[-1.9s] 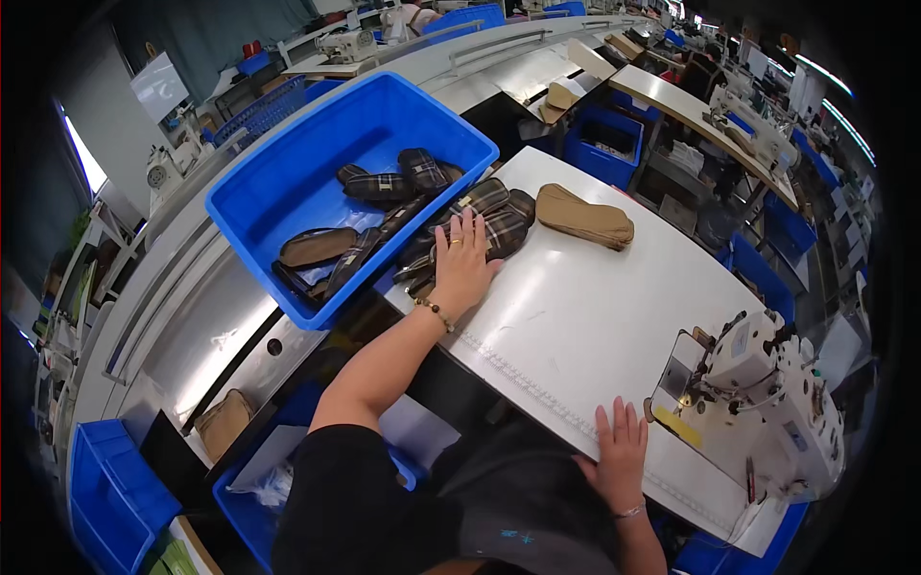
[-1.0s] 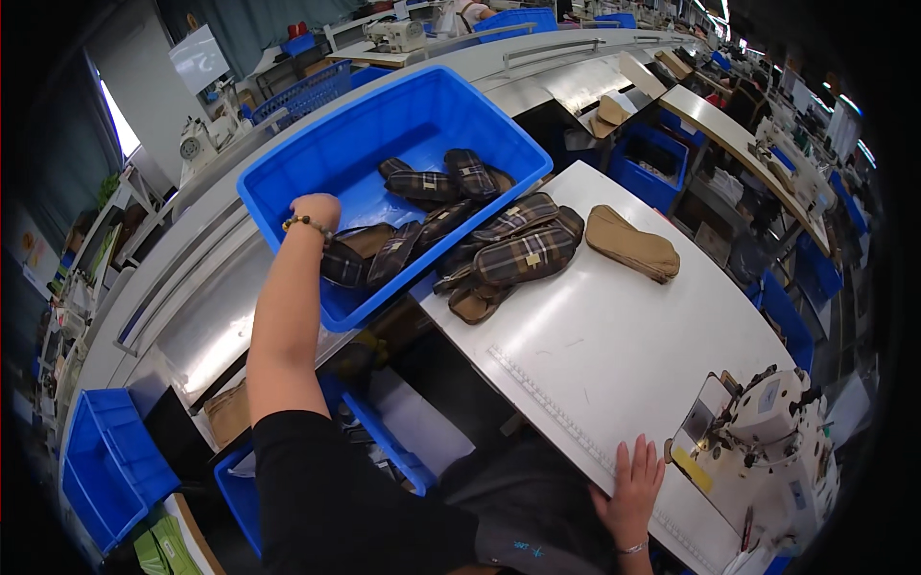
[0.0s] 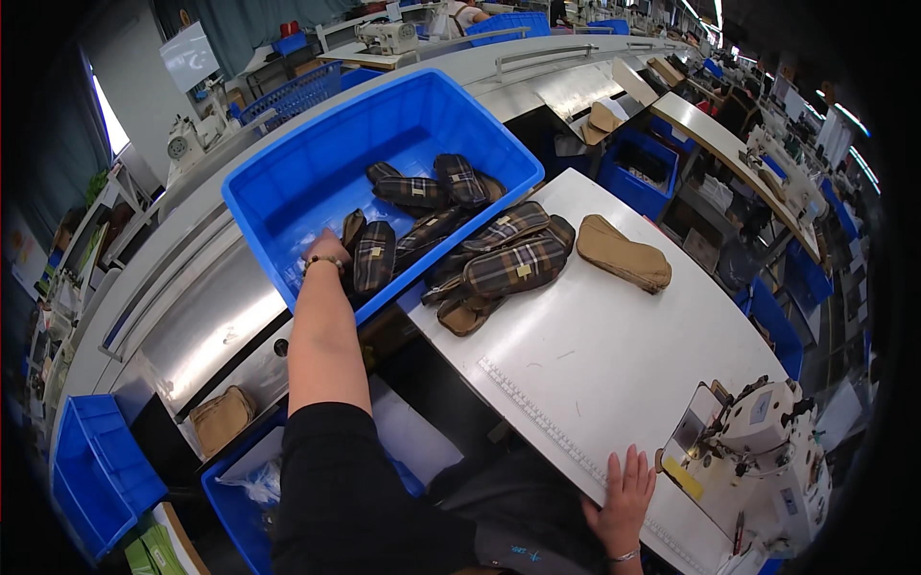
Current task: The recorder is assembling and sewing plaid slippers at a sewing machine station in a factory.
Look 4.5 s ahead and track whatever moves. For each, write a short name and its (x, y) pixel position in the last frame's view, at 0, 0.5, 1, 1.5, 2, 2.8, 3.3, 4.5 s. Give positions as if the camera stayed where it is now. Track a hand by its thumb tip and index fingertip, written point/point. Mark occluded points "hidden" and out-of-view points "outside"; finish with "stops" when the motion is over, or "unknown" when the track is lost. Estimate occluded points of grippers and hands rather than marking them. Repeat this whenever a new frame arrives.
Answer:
plaid slipper upper with tan lining: (351, 241) (370, 252) (378, 190) (527, 245) (635, 282) (802, 391) (640, 499) (609, 498)
plaid slipper upper: (374, 256) (387, 250) (373, 192) (500, 251) (535, 254) stops
left hand: (343, 257)/(334, 249) (395, 259)/(368, 248) (354, 209)/(342, 184) (518, 269)/(510, 217) (504, 248)/(510, 212) (519, 196)/(534, 183) (600, 452)/(616, 440) (617, 294)/(611, 230)

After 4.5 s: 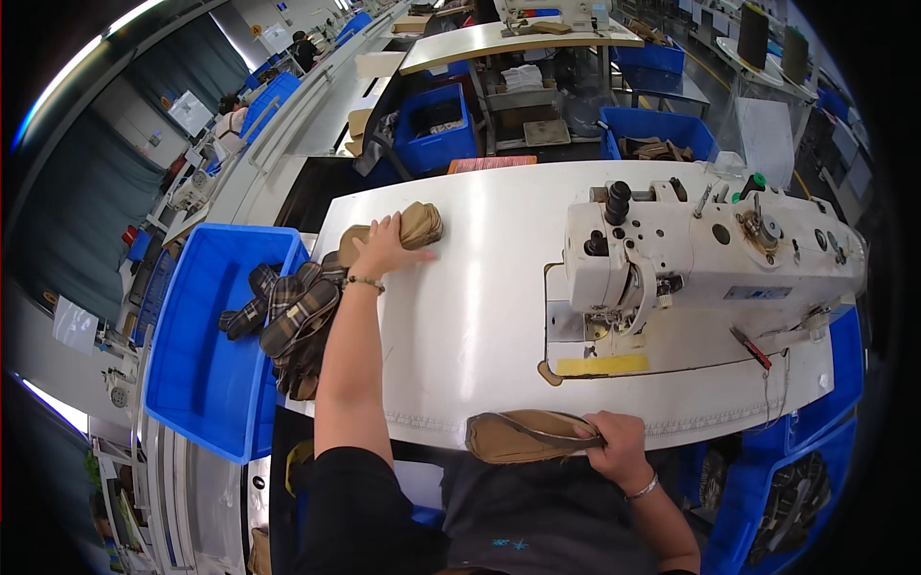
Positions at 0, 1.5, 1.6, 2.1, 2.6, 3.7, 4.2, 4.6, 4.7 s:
plaid slipper upper with tan lining: (530, 437) (561, 445) (563, 444) (549, 488) (536, 462) (553, 468) (542, 482) (542, 487) (550, 480)
tan fabric sole piece: (389, 233) (511, 340) stops
left hand: (433, 259)/(395, 215) (532, 352)/(527, 345) (522, 349)/(516, 343) (481, 425)/(547, 446) (519, 458)/(499, 481) (560, 466)/(554, 456) (556, 484)/(559, 477) (555, 493)/(566, 478) (559, 486)/(566, 469)
right hand: (578, 430)/(586, 424) (599, 411)/(599, 410) (605, 407)/(605, 406) (554, 532)/(543, 534) (569, 493)/(589, 430) (574, 466)/(578, 459) (569, 462)/(568, 462) (566, 462)/(562, 466) (578, 450)/(574, 455)

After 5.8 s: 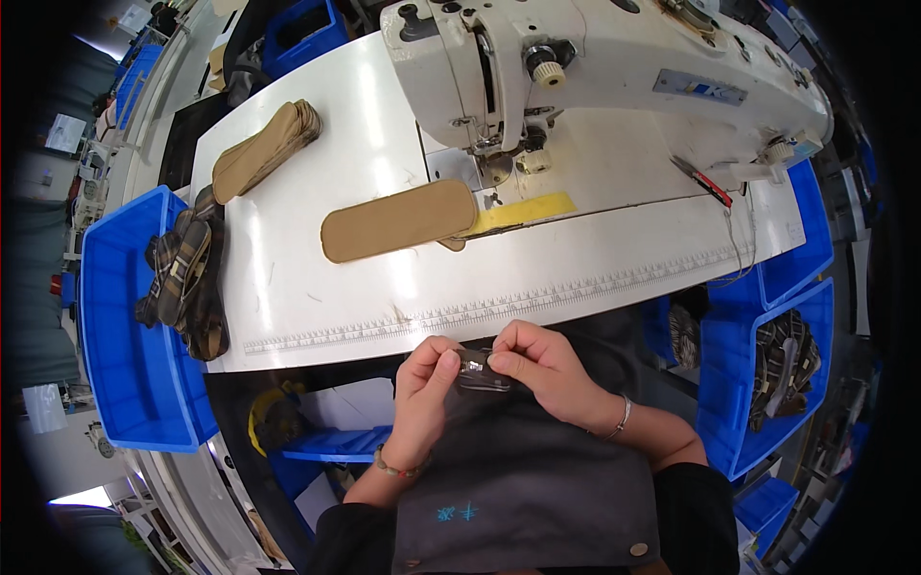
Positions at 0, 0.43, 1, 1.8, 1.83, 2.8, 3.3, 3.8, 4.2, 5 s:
plaid slipper upper with tan lining: (478, 372) (431, 388) (401, 240) (397, 233) (398, 233) (398, 225) (396, 222) (397, 225) (401, 228) (407, 207)
tan fabric sole piece: (399, 220) (399, 220) (399, 220) (399, 220) (399, 220) (351, 196) (353, 196) (354, 199) (356, 206) (364, 183)
left hand: (453, 354)/(464, 356) (410, 372)/(411, 367) (455, 196)/(455, 191) (449, 197)/(450, 181) (450, 195)/(450, 178) (463, 197)/(459, 176) (465, 198)/(459, 176) (466, 194)/(462, 168) (459, 185)/(461, 170) (475, 162)/(469, 147)
right hand: (494, 357)/(499, 363) (457, 393)/(469, 381) (477, 272)/(476, 239) (496, 237)/(491, 226) (497, 236)/(491, 225) (497, 246)/(485, 225) (499, 246)/(485, 224) (505, 247)/(486, 222) (514, 240)/(493, 210) (530, 216)/(502, 186)

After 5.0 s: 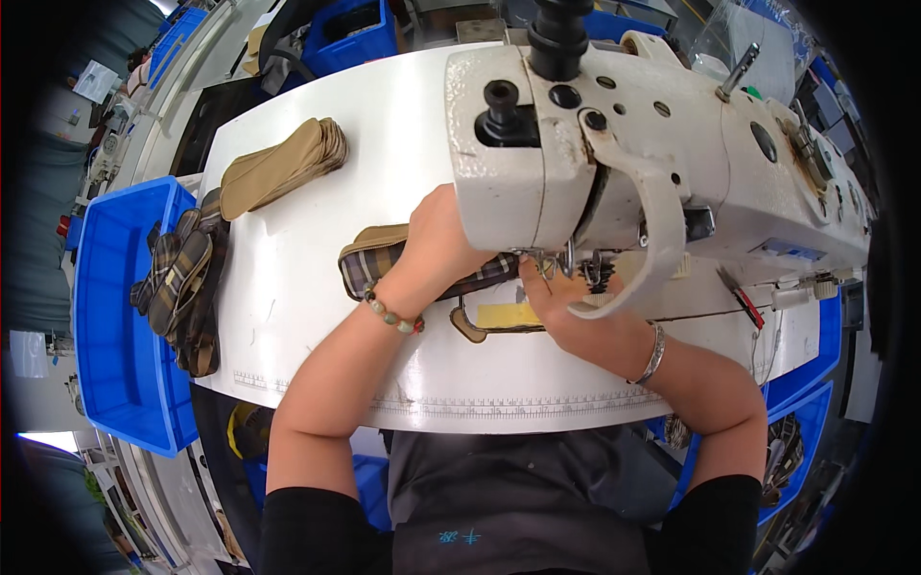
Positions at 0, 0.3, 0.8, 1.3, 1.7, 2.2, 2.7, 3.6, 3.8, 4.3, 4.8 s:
plaid slipper upper with tan lining: (427, 269) (425, 269) (424, 272) (424, 270) (425, 272) (420, 271) (421, 273) (425, 297) (437, 313) (464, 351) (462, 348)
tan fabric sole piece: (384, 236) (381, 235) (375, 240) (373, 239) (375, 239) (367, 240) (366, 248) (364, 272) (382, 296) (428, 356) (415, 361)
left hand: (511, 233)/(507, 212) (510, 223)/(508, 200) (492, 284)/(501, 260) (495, 275)/(492, 260) (488, 276)/(491, 255) (490, 274)/(489, 239) (488, 271)/(487, 235) (489, 257)/(493, 223) (492, 255)/(494, 219) (491, 259)/(473, 244) (491, 261)/(490, 235)
right hand: (557, 302)/(535, 265) (550, 292)/(531, 260) (529, 281)/(536, 277) (527, 282)/(520, 271) (528, 299)/(528, 293) (536, 308)/(519, 281) (528, 316)/(538, 310) (536, 304)/(518, 275) (535, 307)/(523, 280) (522, 323)/(516, 309) (518, 327)/(509, 300)

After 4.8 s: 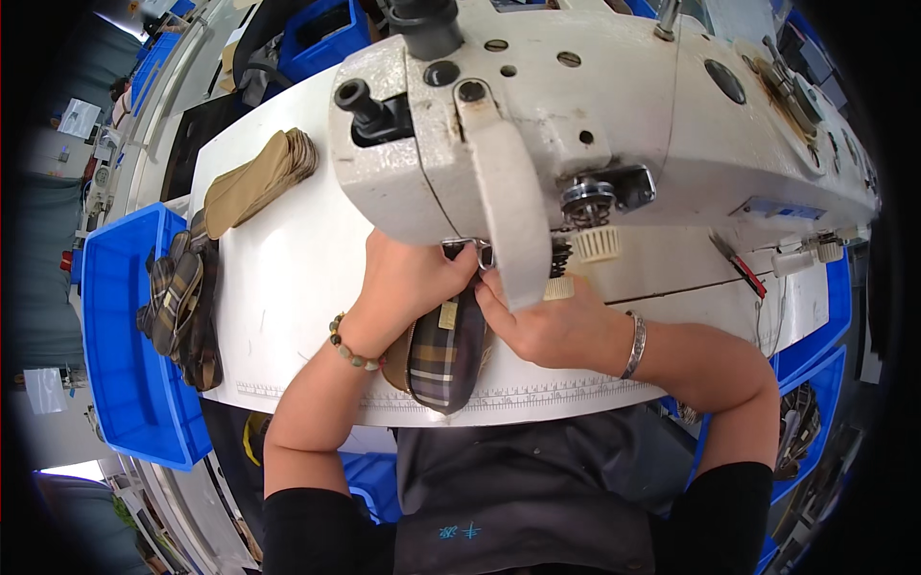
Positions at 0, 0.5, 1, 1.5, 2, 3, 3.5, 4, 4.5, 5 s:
plaid slipper upper with tan lining: (446, 341) (454, 343) (439, 346) (462, 349) (473, 347) (469, 291) (473, 287) (435, 258) (475, 270) (467, 263)
tan fabric sole piece: (399, 358) (406, 356) (469, 362) (493, 347) (495, 333) (499, 305) hidden hidden hidden hidden
left hand: (468, 250)/(465, 224) (469, 249)/(462, 223) (446, 240)/(432, 238) (455, 250)/(444, 231) (453, 304)/(478, 284) (457, 362)/(483, 318) (474, 357)/(495, 313) (473, 309)/(487, 280) (446, 314)/(478, 284) (460, 324)/(479, 303)
right hand: (502, 315)/(489, 289) (515, 313)/(492, 284) (497, 351)/(500, 342) (511, 347)/(522, 341) (517, 348)/(521, 330) (513, 379)/(515, 355) (511, 385)/(519, 375) (507, 339)/(515, 332) (511, 340)/(516, 331) (512, 354)/(523, 342)

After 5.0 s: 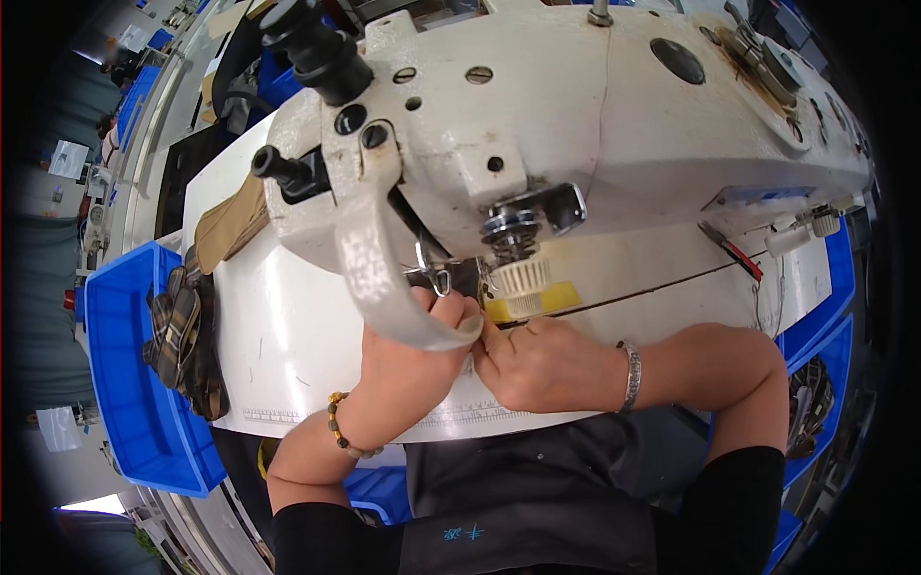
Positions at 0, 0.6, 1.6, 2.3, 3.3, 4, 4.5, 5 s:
plaid slipper upper with tan lining: (450, 277) (472, 273) (467, 284) (470, 282) (452, 276) (452, 289) (463, 283) (467, 282)
left hand: (448, 338)/(465, 316) (467, 338)/(479, 310) (433, 291)/(449, 275) (447, 282)/(453, 274) (457, 295)/(429, 279) (452, 303)/(445, 292) (449, 298)/(461, 272) (456, 303)/(454, 275)
right hand: (504, 364)/(513, 351) (503, 369)/(489, 344) (485, 283)/(491, 278) (488, 281)/(492, 270) (486, 287)/(499, 274) (482, 292)/(500, 283) (487, 296)/(487, 288) (506, 326)/(481, 303)

